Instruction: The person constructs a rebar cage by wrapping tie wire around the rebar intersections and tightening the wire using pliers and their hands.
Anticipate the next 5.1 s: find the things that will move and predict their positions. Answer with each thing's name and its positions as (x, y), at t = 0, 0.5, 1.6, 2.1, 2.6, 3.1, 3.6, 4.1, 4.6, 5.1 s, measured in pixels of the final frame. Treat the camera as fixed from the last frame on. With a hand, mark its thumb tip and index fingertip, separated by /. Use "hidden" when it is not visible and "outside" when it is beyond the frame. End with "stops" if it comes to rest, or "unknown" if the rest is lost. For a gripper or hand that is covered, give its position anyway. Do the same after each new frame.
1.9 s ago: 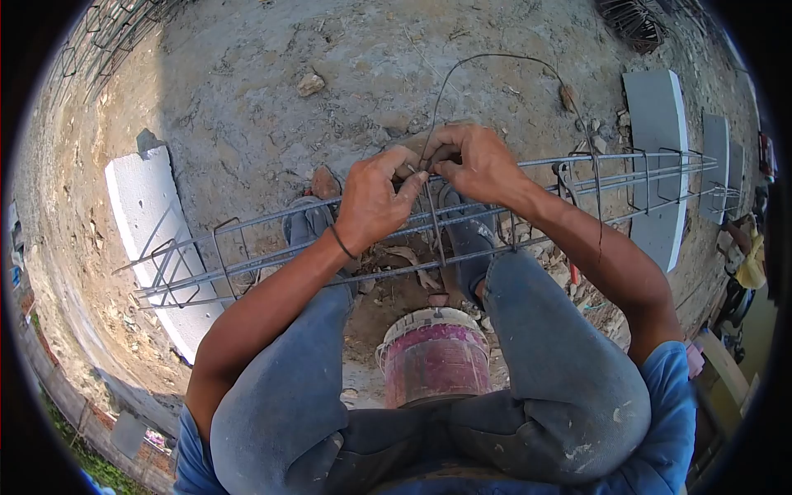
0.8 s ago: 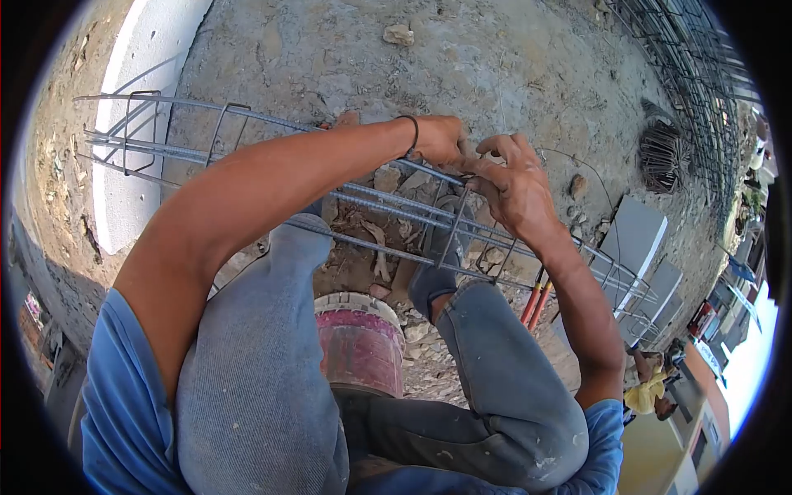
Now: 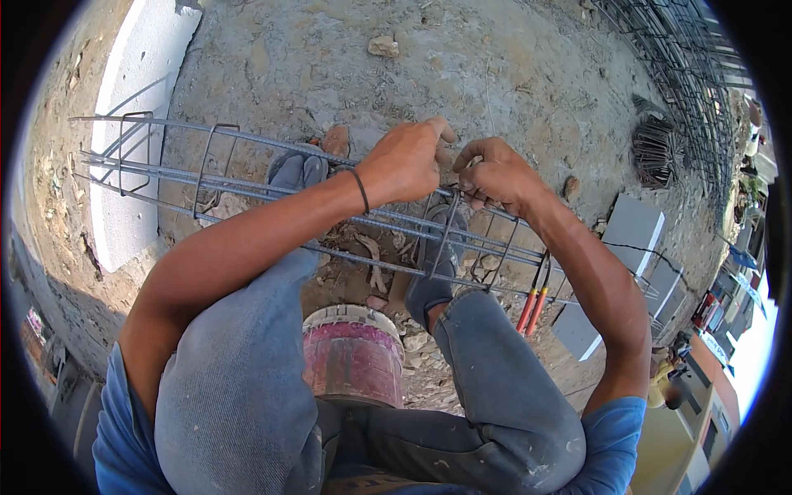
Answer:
red-handled pliers: (536, 295) (536, 295) (584, 282) (582, 170) (504, 151) (495, 151) (507, 169) (512, 228) (514, 193) (500, 189)
thin tie wire: (606, 244) hidden (408, 11) (348, 47) (331, 59) (329, 56) (330, 57) (542, 49) (475, 95) (530, 91)
left hand: (434, 164)/(445, 141) (488, 231)/(513, 205) (438, 137)/(437, 131) (426, 136)/(427, 122) (421, 144)/(425, 122) (422, 144)/(423, 123) (421, 143)/(421, 126) (433, 172)/(432, 150) (426, 225)/(444, 178) (491, 220)/(528, 177)
right hand: (464, 181)/(468, 185) (552, 279)/(563, 283) (598, 284)/(577, 232) (572, 205)/(562, 164) (545, 148)/(499, 105) (534, 151)/(489, 109) (541, 171)/(541, 151) (522, 262)/(541, 264) (559, 239)/(566, 209) (537, 187)/(557, 167)

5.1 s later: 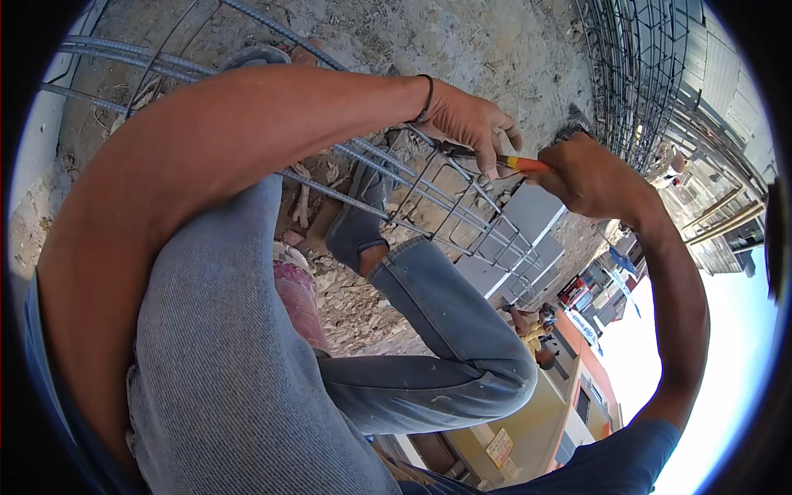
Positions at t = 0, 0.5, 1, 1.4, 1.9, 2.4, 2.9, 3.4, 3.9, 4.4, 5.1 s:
red-handled pliers: (505, 161) (508, 157) (519, 180) (518, 145) (528, 186) (537, 158) (525, 158) (520, 186) (544, 239) (359, 451) (338, 463)
thin tie wire: (553, 97) (606, 128) (650, 163) (651, 175) (651, 190) (643, 223) (634, 254) (623, 284) (544, 387) (443, 465) (382, 438)
left hand: (491, 184)/(513, 154) (492, 171)/(459, 168) (487, 211)/(487, 171) (497, 170)/(488, 155) (507, 204)/(495, 179) (511, 188)/(497, 177) (502, 189)/(500, 167) (497, 197)/(518, 174) (531, 224)/(548, 215) (384, 459)/(383, 446) (328, 448)/(325, 452)
right hand: (540, 172)/(551, 160) (543, 186)/(549, 159) (515, 183)/(540, 208) (549, 154)/(548, 120) (534, 169)/(542, 210) (580, 169)/(591, 161) (545, 172)/(560, 170) (528, 206)/(538, 192) (580, 244)/(527, 231) (393, 458)/(340, 434) (376, 474)/(306, 447)

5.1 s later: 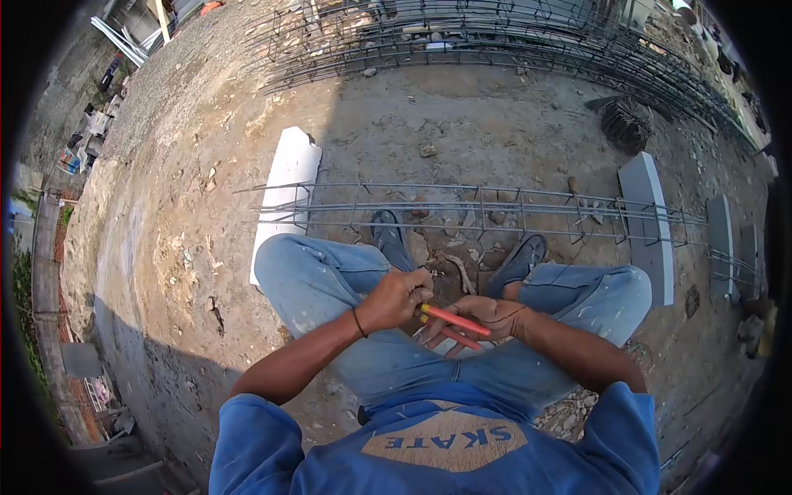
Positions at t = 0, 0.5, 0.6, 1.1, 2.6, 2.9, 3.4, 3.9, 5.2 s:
red-handled pliers: (445, 322) (433, 324) (438, 330) (432, 337) (491, 229) (567, 174) (568, 201) (559, 199) (543, 219)
thin tie wire: (497, 319) (469, 312) (464, 311) (439, 304) hidden hidden hidden (379, 160) (359, 240)
square rebar stirrup: (359, 207) (359, 207) (359, 207) (359, 207) (359, 207) (359, 207) (360, 204) (392, 204) (394, 203)
left hand: (430, 292)/(427, 293) (420, 291)/(416, 297) (428, 297)/(422, 300) (434, 285)/(430, 289) (319, 216)/(322, 217) (343, 218)/(340, 219) (355, 220)/(351, 221) (391, 222)/(386, 223) (362, 209)/(375, 206)
right hand: (470, 315)/(430, 328) (456, 343)/(429, 343) (455, 340)/(430, 342) (452, 363)/(447, 358) (484, 306)/(474, 298) (552, 217)/(548, 205) (554, 221)/(550, 215) (548, 222)/(544, 215) (409, 252)/(408, 226)

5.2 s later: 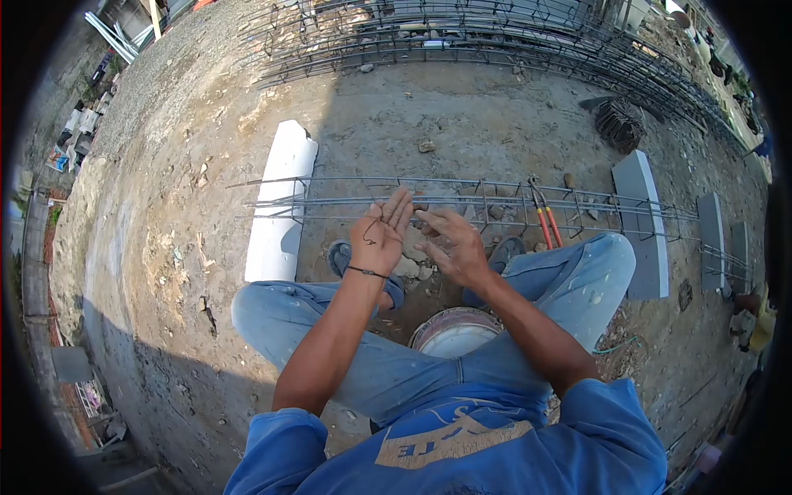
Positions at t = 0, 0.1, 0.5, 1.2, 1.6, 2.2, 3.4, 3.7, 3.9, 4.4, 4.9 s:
thin tie wire: (370, 231) (383, 238) (414, 255) (423, 236) (405, 264) (392, 247) (391, 221) stops
left hand: (372, 199)/(387, 196) (390, 216)/(402, 210) (428, 239)/(445, 236) (419, 215)/(421, 213) (397, 243)/(399, 243) (383, 239)/(385, 235) (392, 225)/(390, 220) stops
right hand: (425, 242)/(424, 215) (412, 246)/(410, 223) (428, 248)/(426, 242) (426, 234)/(420, 239) (406, 260)/(401, 264) (395, 245)/(393, 245) (392, 217)/(390, 205) (394, 217)/(392, 209) (395, 218)/(391, 212) (390, 225)/(393, 221) (390, 229)/(403, 218)

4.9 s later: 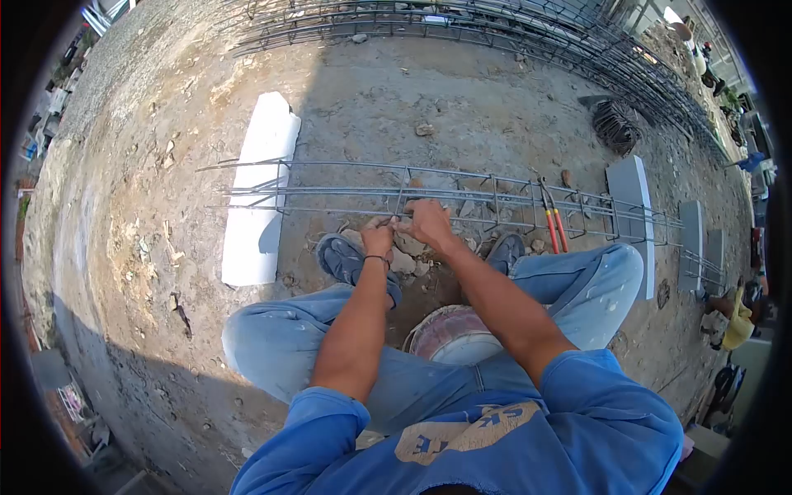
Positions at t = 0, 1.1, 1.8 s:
right hand: (397, 228)/(410, 215) (404, 216)/(409, 207) (410, 215)/(399, 202)

